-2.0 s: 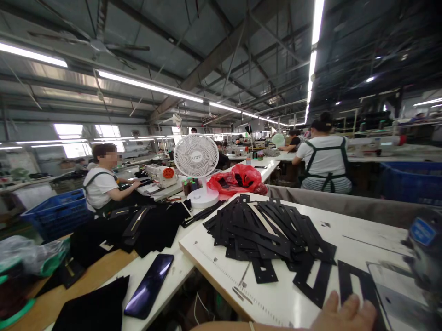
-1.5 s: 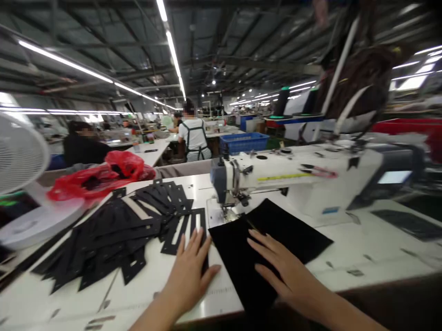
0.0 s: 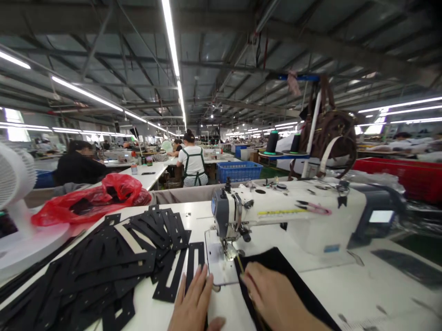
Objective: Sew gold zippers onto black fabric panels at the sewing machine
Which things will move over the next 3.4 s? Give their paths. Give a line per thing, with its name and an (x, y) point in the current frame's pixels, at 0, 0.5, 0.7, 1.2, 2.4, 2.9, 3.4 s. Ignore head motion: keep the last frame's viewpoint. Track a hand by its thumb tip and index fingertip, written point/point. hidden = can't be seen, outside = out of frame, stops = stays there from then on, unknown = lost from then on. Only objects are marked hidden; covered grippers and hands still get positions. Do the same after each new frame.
black fabric panel with gold zipper: (280, 285) (263, 299) (256, 280) (251, 275) (265, 283) (259, 281) (264, 290)
black slotted zipper frame piece: (195, 267) (195, 267) (195, 267) (195, 267) (195, 267) (201, 296) (210, 312)
left hand: (220, 316)/(219, 276) outside/(240, 274) (223, 299)/(230, 274) (224, 293)/(231, 274) outside/(232, 265) outside/(208, 311) outside/(209, 310)
right hand: (253, 269)/(253, 276) (271, 267)/(270, 265) (267, 256)/(269, 266) (272, 271)/(269, 267) (252, 308)/(253, 317) (246, 302)/(235, 272) (246, 293)/(234, 270)

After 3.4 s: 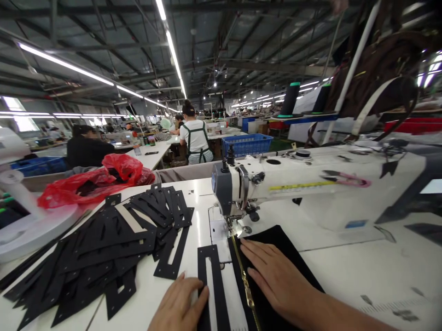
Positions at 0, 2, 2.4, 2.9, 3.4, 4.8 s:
black fabric panel with gold zipper: (273, 271) (281, 263) (279, 266) (278, 256) (275, 239) (276, 243)
black slotted zipper frame piece: (212, 290) (240, 267) (242, 273) (243, 264) (243, 249) (244, 254)
left hand: (192, 309)/(210, 289) (224, 266)/(238, 254) (227, 266)/(238, 254) (229, 252)/(239, 247) (234, 242)/(238, 235) (231, 245)/(238, 236)
right hand: (251, 273)/(239, 250) (249, 270)/(237, 244) (254, 279)/(233, 251) (252, 268)/(233, 242) (254, 255)/(234, 231) (252, 256)/(233, 235)

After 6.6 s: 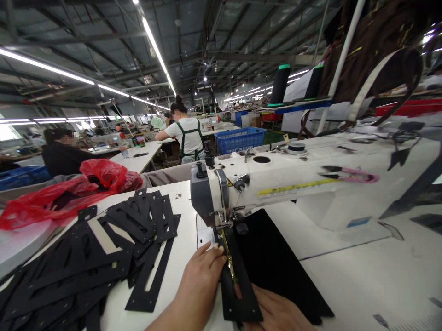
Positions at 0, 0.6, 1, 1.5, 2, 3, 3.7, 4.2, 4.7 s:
black fabric panel with gold zipper: (269, 262) (264, 246) (262, 237) (261, 242) (265, 247) (259, 239) (257, 228) (257, 226) (257, 222)
black slotted zipper frame piece: (234, 274) (230, 252) (227, 257) (232, 260) (236, 259) (230, 247) (226, 239) (222, 239) (222, 236)
left hand: (220, 262)/(230, 260) (219, 247)/(226, 245) (214, 263)/(229, 248) (221, 260)/(230, 252) (221, 259)/(230, 253) (224, 264)/(230, 264) (213, 248)/(225, 243) (217, 252)/(225, 245) (219, 243)/(223, 244)
right hand: (250, 313)/(228, 295) (238, 276)/(227, 277) (235, 262)/(228, 253) (231, 238)/(230, 244) (235, 227)/(234, 234) (238, 276)/(232, 282) (229, 250)/(224, 255) (234, 247)/(223, 242) (232, 237)/(221, 237)

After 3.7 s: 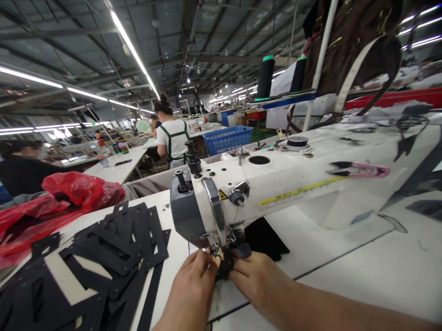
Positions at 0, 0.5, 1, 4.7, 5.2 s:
black fabric panel with gold zipper: (259, 241) (259, 240) (259, 236) (265, 295) (279, 286)
black slotted zipper frame piece: (224, 259) (220, 261) (219, 258) (261, 255) (256, 251)
left hand: (210, 274)/(223, 265) (215, 281)/(224, 268) (216, 268)/(221, 267) outside/(317, 309) (315, 325)/(317, 290)
right hand: (230, 276)/(224, 281) (236, 274)/(221, 265) (232, 260)/(219, 259) unknown

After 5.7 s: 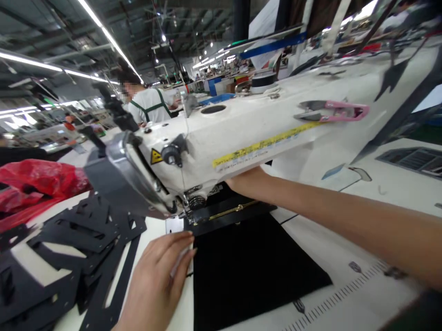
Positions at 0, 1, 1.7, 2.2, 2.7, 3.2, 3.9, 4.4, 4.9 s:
black fabric panel with gold zipper: (245, 253) (240, 264) (239, 262) (236, 260) (234, 255) (222, 268) (217, 292) (192, 298) (238, 286)
black slotted zipper frame piece: (228, 213) (229, 210) (227, 205) (228, 202) (225, 201) (204, 227) (197, 241) (197, 266) (198, 299)
left hand: (196, 254)/(202, 243) (187, 241)/(193, 242) (186, 238)/(193, 238) (187, 234)/(191, 238) (186, 231)/(190, 236) (182, 240)/(188, 239) (187, 300)/(206, 288) (188, 250)/(196, 252) (184, 319)/(204, 324)
right hand: (222, 180)/(222, 177) (204, 251)/(201, 245) (205, 236)/(196, 229) (203, 232)/(193, 225) (203, 231)/(196, 229) (213, 258)/(210, 227) (218, 263)/(224, 279) outside unknown

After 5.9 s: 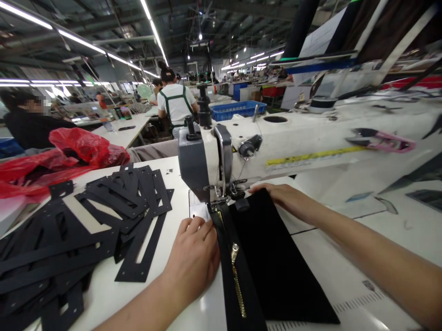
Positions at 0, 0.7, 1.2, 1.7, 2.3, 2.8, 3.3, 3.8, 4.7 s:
black fabric panel with gold zipper: (273, 262) (269, 266) (268, 265) (271, 274) (261, 258) (265, 249) (253, 225) (264, 240) (253, 217)
black slotted zipper frame piece: (235, 267) (233, 258) (234, 259) (235, 268) (231, 259) (230, 257) (223, 239) (225, 243) (221, 229)
left hand: (213, 245)/(220, 240) (211, 244)/(217, 233) (214, 239)/(226, 233) (213, 242)/(226, 234) (207, 235)/(221, 225) (221, 305)/(237, 283) (222, 266)/(219, 271) (219, 292)/(236, 284) (218, 247)/(225, 247)
right hand: (261, 193)/(250, 196) (239, 212)/(237, 213) (230, 229)/(219, 213) (230, 232)/(220, 216) (228, 226)/(217, 221) (254, 320)/(238, 299) (235, 267)/(238, 272) (244, 288)/(226, 259) (232, 241)/(219, 225)

